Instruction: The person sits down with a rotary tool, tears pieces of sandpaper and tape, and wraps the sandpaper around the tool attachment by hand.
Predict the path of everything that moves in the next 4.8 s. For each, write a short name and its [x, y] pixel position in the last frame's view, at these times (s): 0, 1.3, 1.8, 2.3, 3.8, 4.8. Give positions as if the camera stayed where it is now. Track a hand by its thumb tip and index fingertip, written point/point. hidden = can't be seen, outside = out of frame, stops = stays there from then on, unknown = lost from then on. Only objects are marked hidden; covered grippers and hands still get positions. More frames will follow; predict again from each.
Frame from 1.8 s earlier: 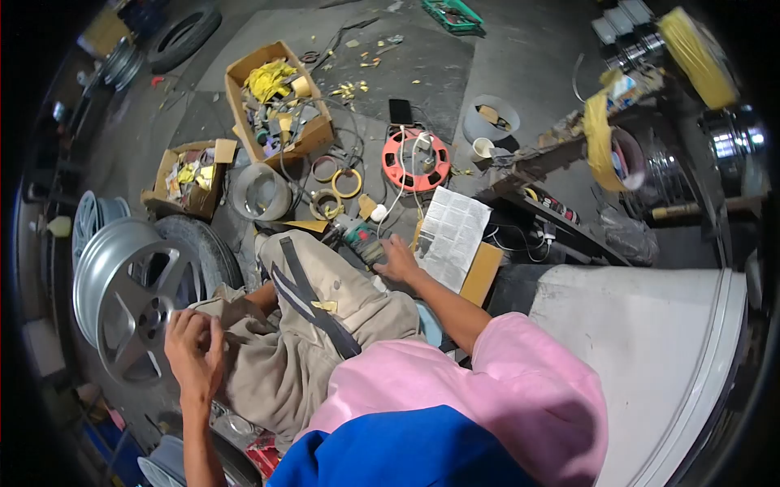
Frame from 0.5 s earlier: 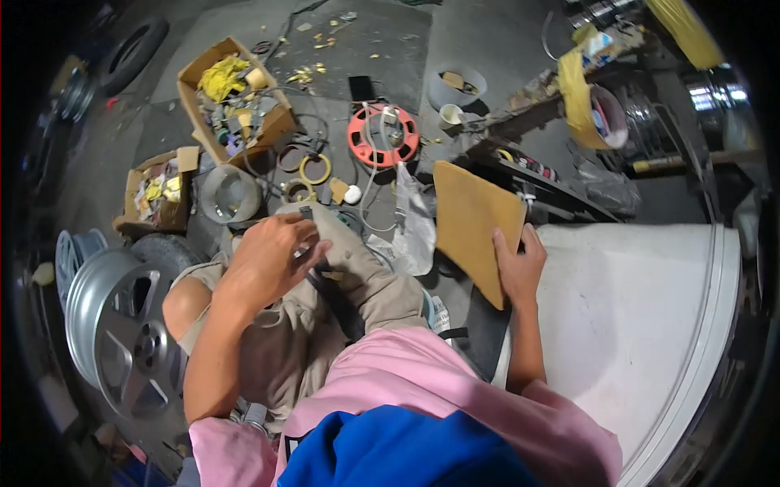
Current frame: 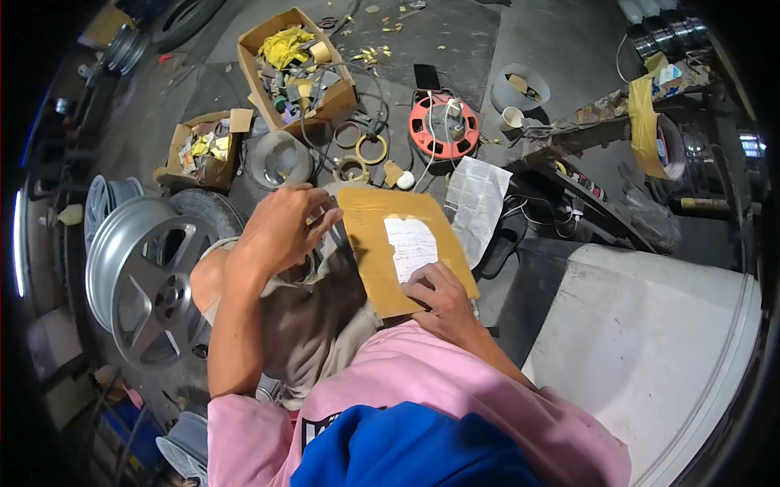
brown cardboard sheet: [402, 250] [485, 346] [477, 315] [469, 308] stops
left hand: [331, 212]/[321, 211] [294, 241]/[293, 229] [291, 204]/[290, 200] [349, 218]/[340, 207] [411, 150]/[399, 148] [399, 148]/[385, 147]
right hand: [418, 307]/[409, 290] [438, 335]/[443, 321] [424, 297]/[433, 281] [448, 270]/[451, 260] [382, 217]/[392, 204] [686, 468]/[681, 476]

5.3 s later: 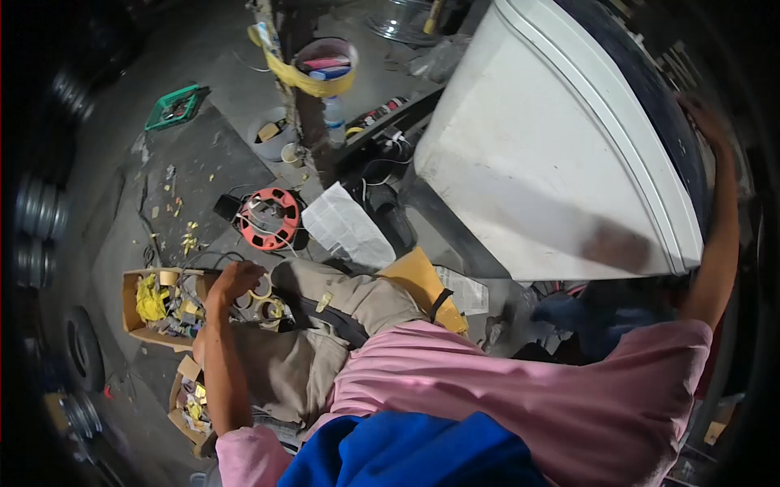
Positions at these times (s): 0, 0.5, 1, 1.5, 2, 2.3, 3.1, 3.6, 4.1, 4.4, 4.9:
left hand: [260, 271]/[257, 277] [260, 268]/[257, 276] [257, 272]/[257, 279] [254, 283]/[255, 291] [237, 299]/[238, 306] [251, 314]/[245, 313] [246, 359]/[245, 363] [219, 347]/[219, 349] outside/[209, 472] [271, 446]/[251, 421] [269, 433]/[252, 405]

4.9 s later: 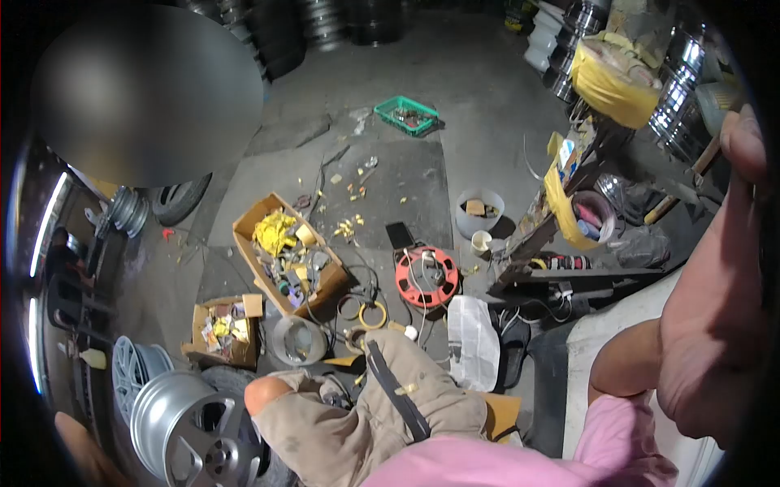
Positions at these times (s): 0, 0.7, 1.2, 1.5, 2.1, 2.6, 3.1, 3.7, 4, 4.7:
flat black phone-like item: hidden hidden hidden hidden hidden hidden [318, 373] outside hidden hidden

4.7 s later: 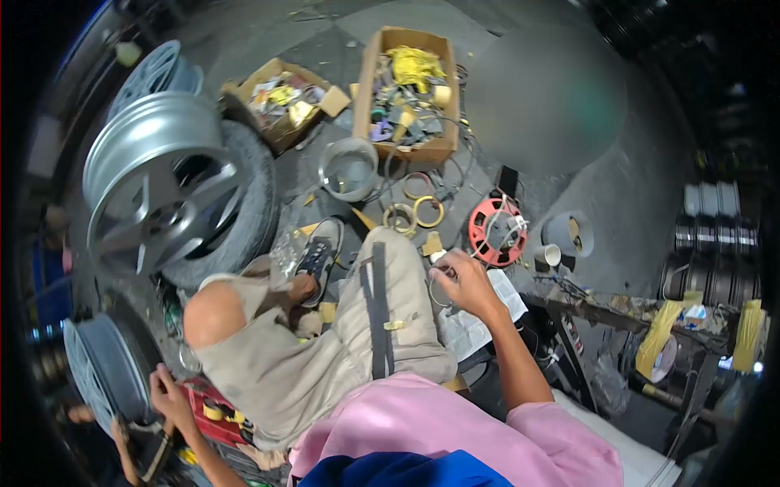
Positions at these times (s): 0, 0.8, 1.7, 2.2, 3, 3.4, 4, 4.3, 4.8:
green and grey rotary grinder: hidden hidden hidden hidden hidden hidden [408, 254] [407, 259] [461, 263]
left hand: [160, 368]/[168, 374] [246, 283]/[247, 311] [260, 283]/[259, 300] [267, 286]/[262, 304] [251, 293]/[246, 308] [241, 292]/[236, 310] [199, 325]/[209, 348] [190, 345]/[199, 364] [202, 346]/[208, 369]
right hand: [435, 274]/[440, 269] [534, 217]/[537, 218] [498, 292]/[503, 292] [449, 291]/[453, 290] [426, 220]/[426, 220] [402, 157]/[403, 158] [403, 262]/[425, 246] [395, 277]/[420, 271] [443, 281]/[473, 271]

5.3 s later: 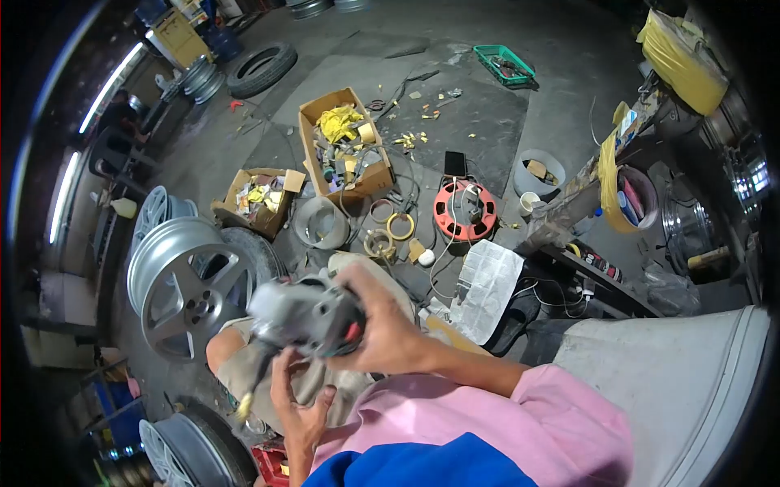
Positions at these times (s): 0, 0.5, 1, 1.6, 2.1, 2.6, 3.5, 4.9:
green and grey rotary grinder: [311, 317] [235, 440] [267, 392] [300, 402] [291, 399] [281, 403] [273, 406] [365, 398]
left hand: [330, 387]/[302, 348] [258, 441]/[248, 413] [254, 357]/[279, 331] [246, 366]/[265, 368] [247, 369]/[279, 373] [250, 361]/[268, 363] [256, 362]/[267, 369] [347, 427]/[349, 429]
right hand: [326, 355]/[332, 292] [287, 450]/[235, 398] [324, 428]/[290, 383] [342, 381]/[318, 368] [314, 378]/[304, 356] [261, 372]/[265, 366] [261, 370]/[266, 367] [294, 353]/[292, 351]

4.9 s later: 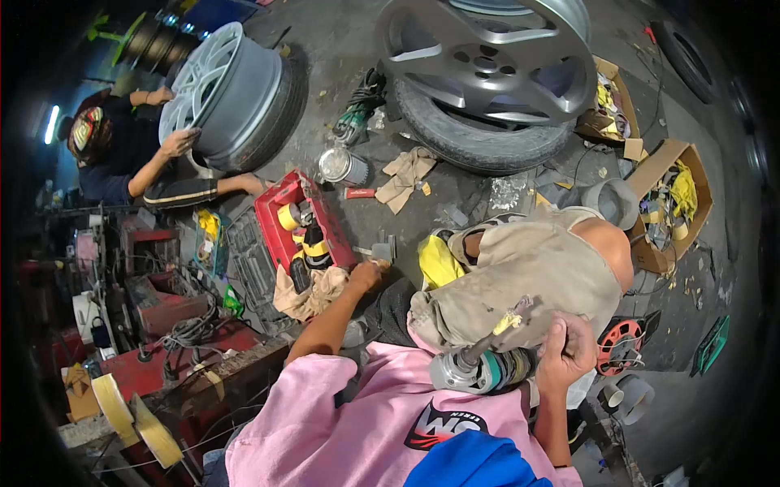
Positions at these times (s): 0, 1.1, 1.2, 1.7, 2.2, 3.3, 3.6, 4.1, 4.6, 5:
green and grey rotary grinder: [480, 370] [480, 370] [480, 370] [480, 370] [480, 370] [480, 370] [480, 370] [480, 370] [483, 350] [482, 351]
small blade with yellow taped handle: hidden hidden hidden hidden hidden [527, 301] [610, 401] [581, 356] hidden hidden
left hand: [376, 272]/[373, 272] [313, 199]/[305, 197] [307, 205]/[300, 213] [331, 226]/[322, 231] [318, 210]/[314, 205] [472, 278]/[463, 272] [607, 396]/[610, 384] [582, 270]/[570, 276] [574, 288]/[567, 289] [580, 288]/[562, 292]
right hand: [554, 321]/[555, 318] [540, 304]/[539, 303] [535, 302]/[537, 300] [529, 304]/[530, 302] [523, 304]/[529, 298] [577, 358]/[600, 335] [591, 394]/[601, 385] [571, 357]/[579, 355] [584, 324]/[582, 333] [588, 319]/[583, 328]

